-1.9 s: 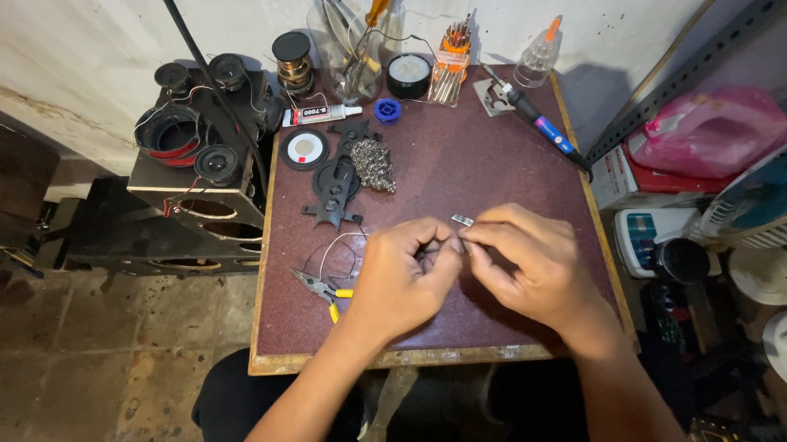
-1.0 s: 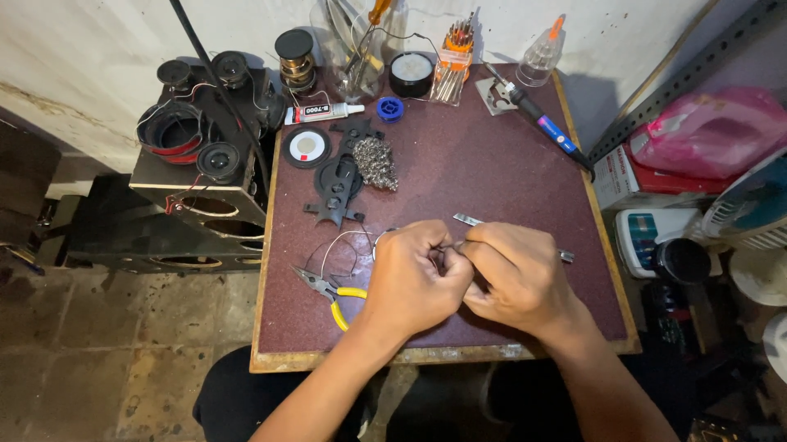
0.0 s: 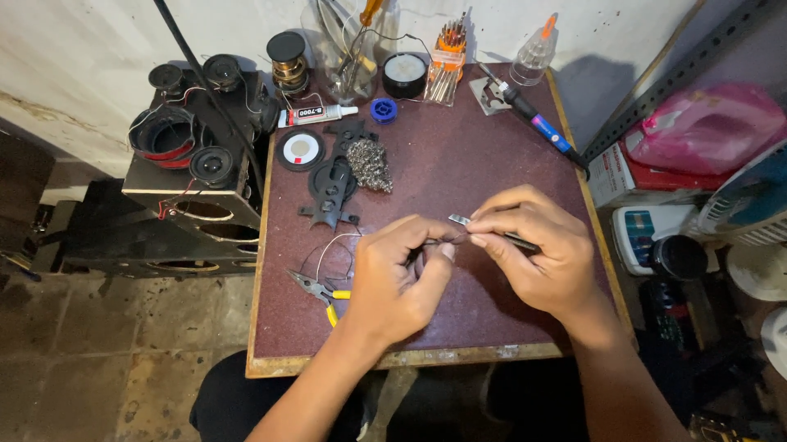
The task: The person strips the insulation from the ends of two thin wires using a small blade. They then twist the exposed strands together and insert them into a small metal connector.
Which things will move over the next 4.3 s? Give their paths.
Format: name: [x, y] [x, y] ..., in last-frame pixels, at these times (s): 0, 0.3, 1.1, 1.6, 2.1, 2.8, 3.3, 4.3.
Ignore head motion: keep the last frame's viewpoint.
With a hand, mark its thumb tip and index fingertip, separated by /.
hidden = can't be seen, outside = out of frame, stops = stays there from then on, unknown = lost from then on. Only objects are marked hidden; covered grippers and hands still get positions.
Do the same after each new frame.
thin red wire: [453, 237] [453, 235] [459, 240] [463, 239] [451, 238] [453, 237] [435, 267] [459, 227]
thin black wire: hidden hidden hidden hidden hidden hidden [435, 280] [430, 297]
left hand: [447, 245]/[462, 240] [451, 239]/[456, 244] [456, 243]/[468, 245] [455, 244]/[458, 253] [442, 234]/[450, 238] [451, 239]/[453, 246] [435, 244]/[462, 223] [451, 230]/[466, 226]
right hand: [471, 227]/[467, 227] [467, 232]/[464, 229] [471, 230]/[471, 248] [476, 226]/[479, 262] [471, 226]/[470, 214] [467, 232]/[462, 232] [485, 225]/[480, 231] [476, 226]/[468, 216]

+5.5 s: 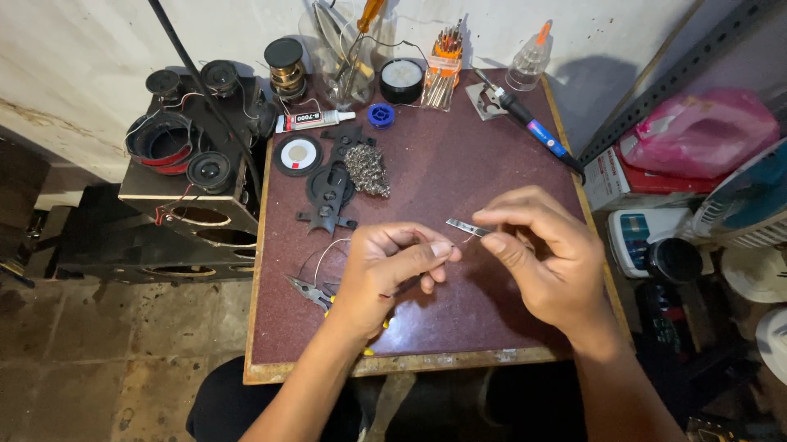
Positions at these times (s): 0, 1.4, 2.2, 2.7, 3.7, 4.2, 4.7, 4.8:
thin red wire: [462, 242] [446, 258] [459, 246] [430, 261] [460, 222] [445, 216] [450, 212] [455, 218]
thin black wire: [412, 284] hidden [439, 301] [413, 297] [422, 286] [428, 278] hidden hidden
left hand: [449, 246]/[456, 248] [445, 260]/[447, 260] [453, 257]/[458, 242] [448, 242]/[449, 230] [444, 228]/[443, 215] [433, 225]/[448, 220] [439, 226]/[445, 217] [445, 228]/[449, 221]
right hand: [487, 226]/[475, 213] [455, 260]/[457, 262] [482, 235]/[474, 235] [505, 213]/[485, 213] [522, 214]/[501, 223] [490, 237]/[477, 233] [466, 226]/[459, 226] [470, 222]/[462, 222]

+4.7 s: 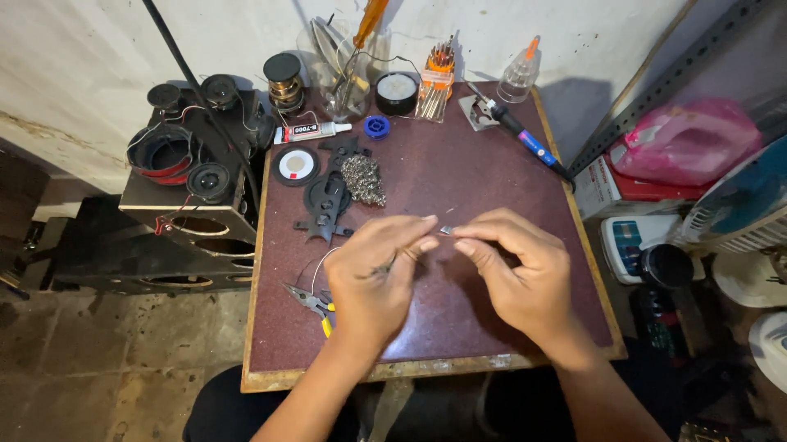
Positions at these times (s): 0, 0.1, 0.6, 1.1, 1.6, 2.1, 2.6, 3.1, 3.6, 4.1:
thin red wire: [443, 221] [448, 226] [447, 228] [409, 206] [403, 201] [399, 189] [393, 203] [389, 203] [444, 227] [445, 229]
thin black wire: hidden hidden hidden [413, 247] [412, 241] [427, 229] [423, 231] [414, 246] [440, 238] [447, 237]
left hand: [433, 235]/[438, 226] [438, 236]/[441, 229] [444, 241]/[437, 214] [401, 217]/[382, 190] [398, 215]/[375, 186] [413, 221]/[394, 194] [404, 214]/[394, 202] [404, 216]/[394, 205] [448, 241]/[449, 235] [442, 242]/[445, 239]
right hand: [458, 234]/[451, 234] [462, 230]/[455, 230] [475, 226]/[464, 217] [439, 254]/[431, 244] [433, 254]/[428, 246] [449, 236]/[441, 233] [446, 235]/[442, 237] [431, 252]/[428, 253] [462, 231]/[462, 213] [461, 233]/[458, 232]

